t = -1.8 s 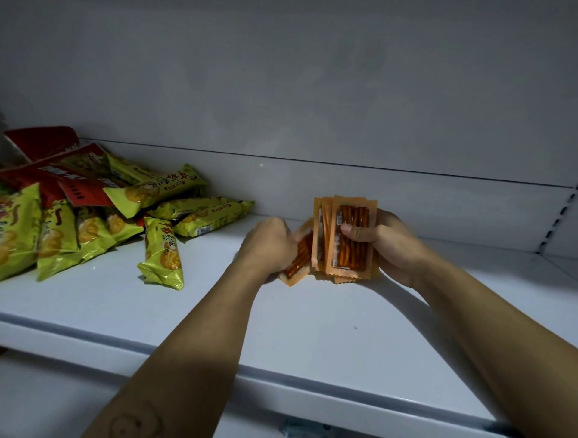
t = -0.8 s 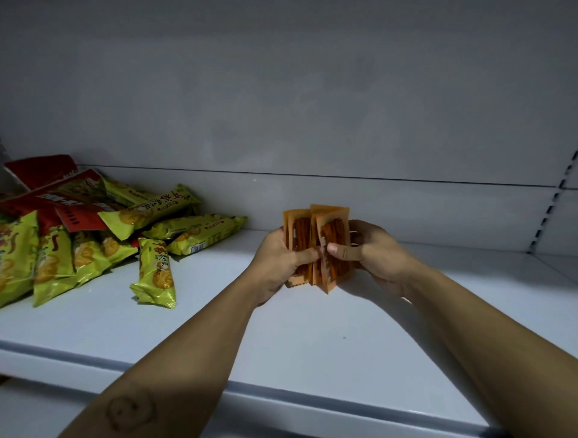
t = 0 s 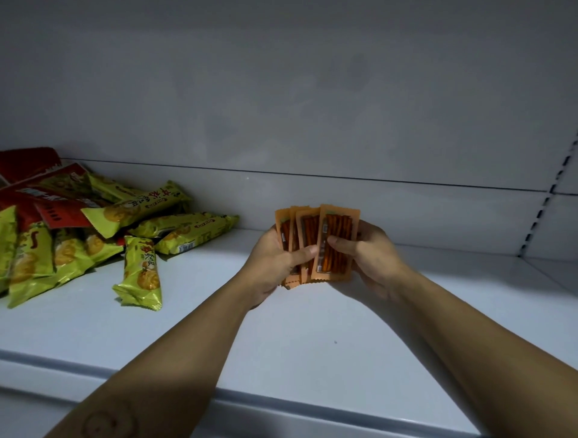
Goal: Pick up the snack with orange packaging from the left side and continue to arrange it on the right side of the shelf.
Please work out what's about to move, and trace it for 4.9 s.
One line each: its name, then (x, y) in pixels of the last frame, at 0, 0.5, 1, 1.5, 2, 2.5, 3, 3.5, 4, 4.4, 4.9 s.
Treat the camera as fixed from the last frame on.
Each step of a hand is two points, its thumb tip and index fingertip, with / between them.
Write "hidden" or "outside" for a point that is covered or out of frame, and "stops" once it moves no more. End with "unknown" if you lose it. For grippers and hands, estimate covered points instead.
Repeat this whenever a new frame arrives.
stack of orange snack packets: (316, 244) (319, 244) (386, 228) outside hidden hidden hidden hidden hidden outside outside
left hand: (314, 251)/(309, 232) (313, 245)/(306, 231) (379, 238)/(369, 228) outside unknown
right hand: (327, 239)/(325, 225) (330, 244)/(327, 228) (403, 226)/(403, 209) outside unknown

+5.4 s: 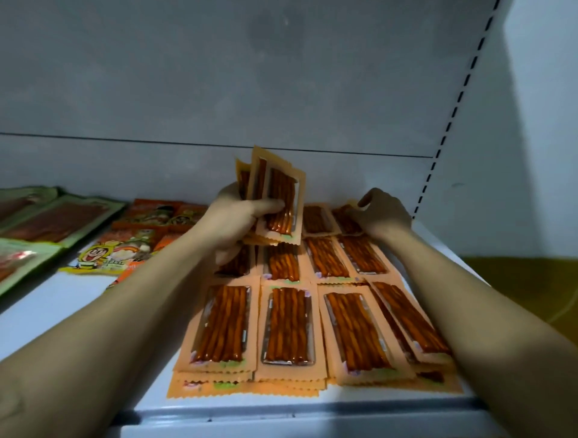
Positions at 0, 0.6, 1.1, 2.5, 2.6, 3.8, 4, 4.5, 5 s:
stack of orange snack packets: (274, 197) (271, 194) (221, 184) (201, 173) (207, 173) (233, 199) (236, 199) (234, 199) (227, 216)
orange snack packet: hidden hidden hidden hidden (219, 166) (317, 201) (315, 216) (309, 218) (309, 218)
orange snack packet: hidden hidden hidden hidden hidden hidden hidden (290, 168) (349, 218)
left hand: (280, 202)/(280, 189) (280, 201)/(279, 186) (223, 187)/(233, 186) (213, 174)/(214, 172) (219, 168)/(222, 166) (238, 203)/(248, 192) (245, 204)/(247, 193) (257, 194)/(261, 191) (238, 212)/(233, 205)
right hand: (346, 205)/(362, 205) (355, 151)/(362, 174) (253, 193)/(262, 192) (243, 143)/(249, 172) (226, 154)/(234, 171) (308, 192)/(317, 196) (306, 206)/(326, 207) (294, 172)/(299, 170) (357, 211)/(366, 216)

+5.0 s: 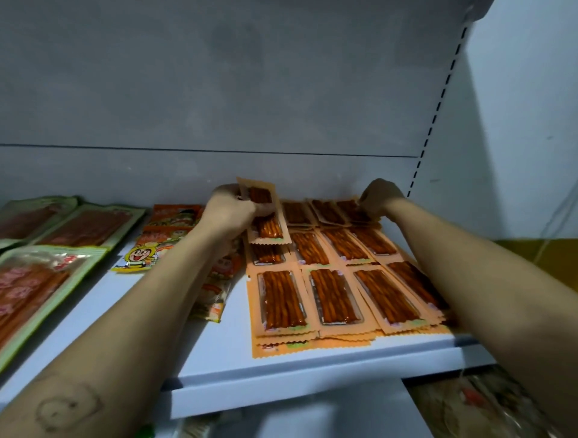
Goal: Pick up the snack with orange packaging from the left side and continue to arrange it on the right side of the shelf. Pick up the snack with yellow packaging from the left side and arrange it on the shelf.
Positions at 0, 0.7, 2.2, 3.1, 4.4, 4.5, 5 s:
left hand: (273, 208)/(268, 203) (285, 229)/(274, 216) unknown
right hand: (361, 205)/(371, 208) (339, 211)/(336, 186) unknown

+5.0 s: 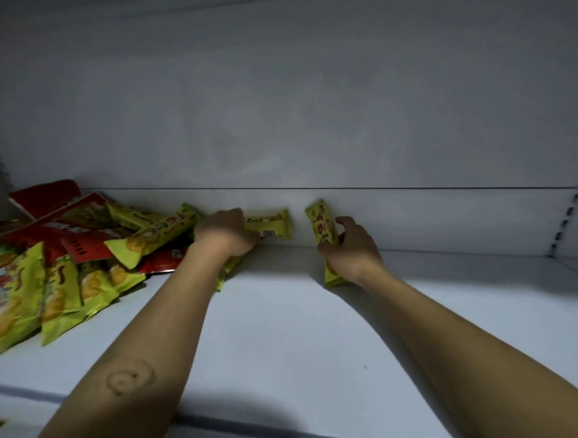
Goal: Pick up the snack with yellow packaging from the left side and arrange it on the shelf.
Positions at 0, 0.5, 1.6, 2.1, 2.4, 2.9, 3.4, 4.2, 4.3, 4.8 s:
yellow biscuit packet: (326, 240) (309, 243) (423, 217) outside outside outside outside outside stops
yellow biscuit packet: (230, 262) (242, 265) (368, 232) (563, 268) outside (576, 276) (577, 272) outside stops
yellow biscuit packet: (257, 224) (245, 222) (247, 247) (247, 247) (247, 247) (247, 247) (247, 247) (247, 247) (247, 247) (259, 248)
left hand: (263, 229)/(240, 222) (251, 254)/(240, 259) (396, 242)/(384, 235) outside outside outside outside outside/(553, 238) (508, 264)/(477, 233) (259, 265)/(253, 234)
right hand: (318, 242)/(333, 219) (307, 244)/(310, 223) (443, 211)/(433, 193) outside outside outside outside outside (542, 256)/(538, 223) (318, 268)/(320, 243)

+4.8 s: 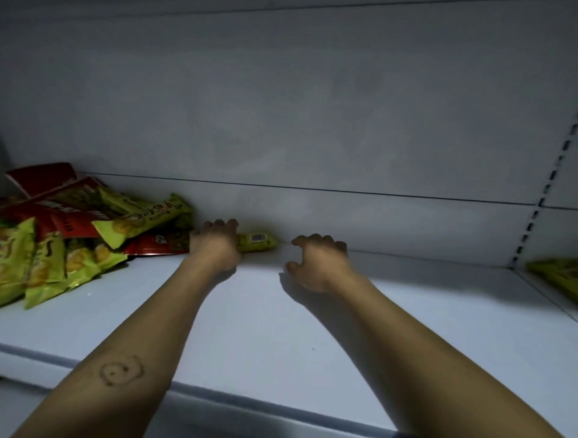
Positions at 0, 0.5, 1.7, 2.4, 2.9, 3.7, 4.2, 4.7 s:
yellow biscuit packet: (555, 275) (555, 275) (555, 275) (555, 275) (559, 288) (571, 284) outside outside
yellow biscuit packet: (242, 242) (293, 237) (332, 246) (529, 278) (558, 300) (553, 287) (559, 296) (559, 296)
left hand: (235, 255)/(233, 226) (273, 230)/(277, 231) (298, 226)/(297, 230) (529, 302)/(519, 277) outside/(570, 283) outside/(568, 286) (495, 273)/(459, 233) (211, 245)/(196, 226)
right hand: (287, 261)/(293, 239) (291, 246)/(310, 213) (338, 268)/(330, 232) (535, 285)/(557, 275) outside outside (507, 259)/(513, 227) (235, 249)/(247, 218)

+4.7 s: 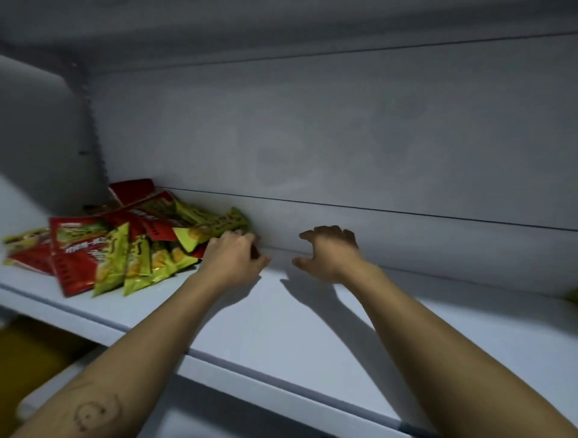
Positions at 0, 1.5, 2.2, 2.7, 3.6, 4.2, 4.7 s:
yellow biscuit packet: (211, 228) (373, 240) (574, 314) outside hidden hidden hidden
yellow biscuit packet: (112, 259) (112, 259) hidden hidden hidden (87, 256) (73, 237)
left hand: (271, 253)/(257, 237) (354, 240)/(350, 220) outside outside (210, 233)/(197, 222) (133, 254)/(115, 226) (115, 240)/(100, 232)
right hand: (292, 258)/(301, 231) (361, 248)/(363, 218) outside outside (248, 241)/(256, 221) (139, 246)/(161, 246) (112, 268)/(136, 252)

